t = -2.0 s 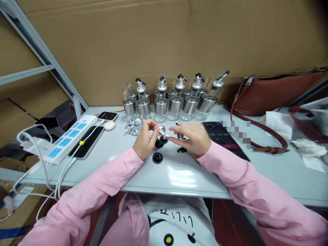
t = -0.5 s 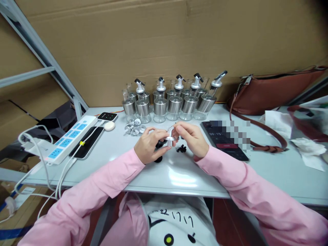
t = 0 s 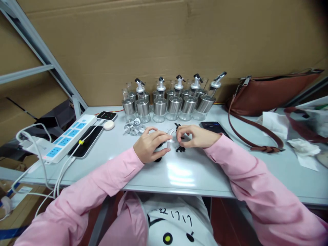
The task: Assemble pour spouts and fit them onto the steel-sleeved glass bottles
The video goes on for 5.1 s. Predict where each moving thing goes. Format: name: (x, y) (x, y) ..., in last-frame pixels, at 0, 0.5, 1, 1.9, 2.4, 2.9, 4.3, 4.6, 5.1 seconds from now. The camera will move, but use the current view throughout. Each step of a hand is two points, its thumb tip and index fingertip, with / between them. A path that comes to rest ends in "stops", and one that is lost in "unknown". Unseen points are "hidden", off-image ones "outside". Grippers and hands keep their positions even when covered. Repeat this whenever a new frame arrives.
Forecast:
small black spout tip: hidden (177, 145) (175, 135) (176, 131) (176, 131) (177, 130) (180, 133) stops
right hand: (180, 145)/(179, 144) (179, 149)/(176, 149) (175, 137)/(176, 134) (177, 129)/(174, 130) (177, 130)/(176, 131) (178, 129)/(176, 129) (180, 132)/(171, 133) stops

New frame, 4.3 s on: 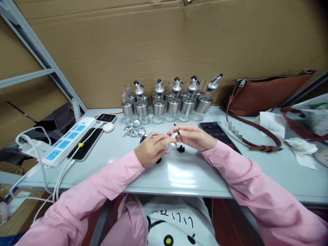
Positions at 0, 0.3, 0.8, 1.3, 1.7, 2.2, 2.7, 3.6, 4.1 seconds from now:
small black spout tip: (178, 133) (179, 134) (177, 134) (177, 134) (178, 134) (178, 133) (173, 129) hidden hidden
left hand: (170, 152)/(176, 141) (171, 153)/(177, 142) (171, 154)/(176, 143) (171, 152)/(175, 142) (171, 153)/(175, 142) (170, 149)/(175, 140) (170, 149)/(170, 131) (166, 138)/(162, 137) (165, 138)/(162, 136)

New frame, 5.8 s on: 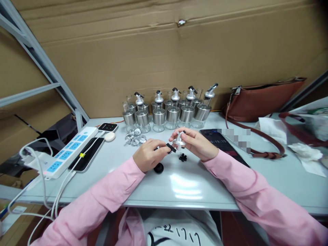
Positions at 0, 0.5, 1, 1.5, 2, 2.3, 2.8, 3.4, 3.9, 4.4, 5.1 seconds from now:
silver pour spout body: (179, 141) (176, 134) (173, 140) (172, 142) (171, 143) (170, 144) (165, 141) stops
round black stopper: (171, 148) (170, 147) (170, 145) (168, 147) (167, 148) (166, 149) (164, 146) (164, 147) stops
left hand: (165, 151)/(170, 151) (164, 152)/(168, 151) (165, 150)/(166, 145) (164, 153)/(172, 139) (163, 155)/(171, 141) (163, 155)/(170, 141) (162, 150)/(167, 136) (166, 154)/(167, 140) (167, 156)/(166, 145) (164, 155)/(164, 146) (166, 154)/(162, 146)
right hand: (179, 134)/(174, 135) (180, 131)/(175, 129) (176, 136)/(172, 136) (174, 140)/(171, 139) (173, 140)/(168, 140) (172, 139)/(168, 136) (167, 152)/(166, 139) (170, 151)/(169, 143) (171, 155)/(169, 145) (171, 154)/(168, 143) (171, 156)/(166, 142)

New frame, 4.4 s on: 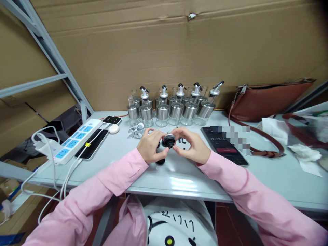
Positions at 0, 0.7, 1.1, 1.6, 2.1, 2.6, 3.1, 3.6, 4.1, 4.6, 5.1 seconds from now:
silver pour spout body: (169, 136) (167, 137) (167, 137) (168, 138) (168, 138) (169, 138) (168, 138) (169, 141) (170, 142) (170, 143) (170, 145)
round black stopper: (169, 141) (169, 142) (168, 142) (168, 144) (169, 144) (169, 143) (169, 144) (169, 146) (170, 147) stops
left hand: (167, 148)/(167, 139) (168, 148)/(165, 140) (170, 145)/(164, 141) (168, 148)/(165, 142) (166, 150)/(165, 142) (166, 150)/(166, 141) (168, 150)/(165, 142) (167, 154)/(164, 149) (167, 154)/(162, 152) (167, 155)/(163, 153) (168, 155)/(163, 155)
right hand: (173, 147)/(172, 137) (173, 149)/(169, 136) (173, 150)/(169, 137) (169, 153)/(171, 141) (170, 152)/(170, 140) (173, 151)/(171, 139) (173, 151)/(171, 140) (174, 152)/(171, 142) (174, 154)/(170, 144) (174, 155)/(173, 147) (174, 155)/(176, 148)

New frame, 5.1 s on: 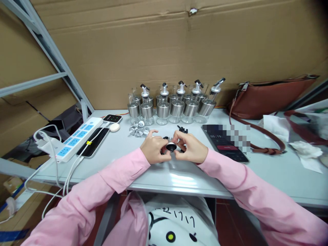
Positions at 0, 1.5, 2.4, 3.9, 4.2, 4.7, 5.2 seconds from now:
silver pour spout body: (171, 143) (167, 134) (167, 135) (170, 138) (171, 140) stops
round black stopper: (171, 147) (166, 141) (166, 141) (165, 142) stops
left hand: (169, 153)/(164, 152) (168, 143)/(167, 136) (165, 144)/(167, 137) (162, 145)/(170, 140) (163, 147)/(172, 142) (164, 147)/(173, 138) (167, 147)/(176, 130)
right hand: (174, 153)/(176, 145) (183, 129)/(181, 128) (185, 137)/(186, 138) (178, 132)/(181, 132) (177, 133)/(180, 134) (177, 133)/(175, 132) (176, 135)/(172, 132)

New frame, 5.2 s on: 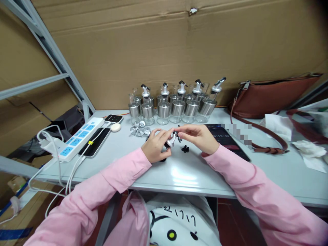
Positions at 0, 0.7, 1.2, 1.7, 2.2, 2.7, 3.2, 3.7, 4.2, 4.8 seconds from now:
silver pour spout body: (172, 140) (170, 141) (170, 144) (170, 145) (171, 145) (170, 144) (170, 142) (184, 128) (191, 131) (197, 127)
round black stopper: (167, 144) (167, 146) (166, 148) (166, 150) (166, 151) (165, 150) (165, 147) (180, 133) (190, 136) (195, 132)
black spout lever: (177, 136) (176, 137) (176, 139) (176, 140) (176, 141) (175, 137) (175, 136) (190, 121) (190, 120) (198, 117)
steel-sleeved glass bottle: (135, 111) (135, 111) (135, 111) (135, 111) (135, 111) (135, 111) (135, 111) (135, 107) (130, 107) (174, 153)
left hand: (168, 147)/(177, 129) (168, 147)/(175, 132) (166, 151)/(175, 134) (167, 152)/(176, 136) (167, 153)/(177, 137) (167, 153)/(179, 129) (167, 148)/(176, 134) (143, 112)/(136, 101) (135, 106)/(125, 99) (180, 153)/(170, 135)
right hand: (177, 135)/(173, 131) (177, 137)/(178, 133) (179, 144)/(172, 143) (179, 146)/(173, 143) (176, 150)/(174, 145) (172, 150)/(174, 145) (176, 140)/(174, 142) (189, 123)/(185, 128) (192, 119)/(188, 129) (198, 115)/(194, 124)

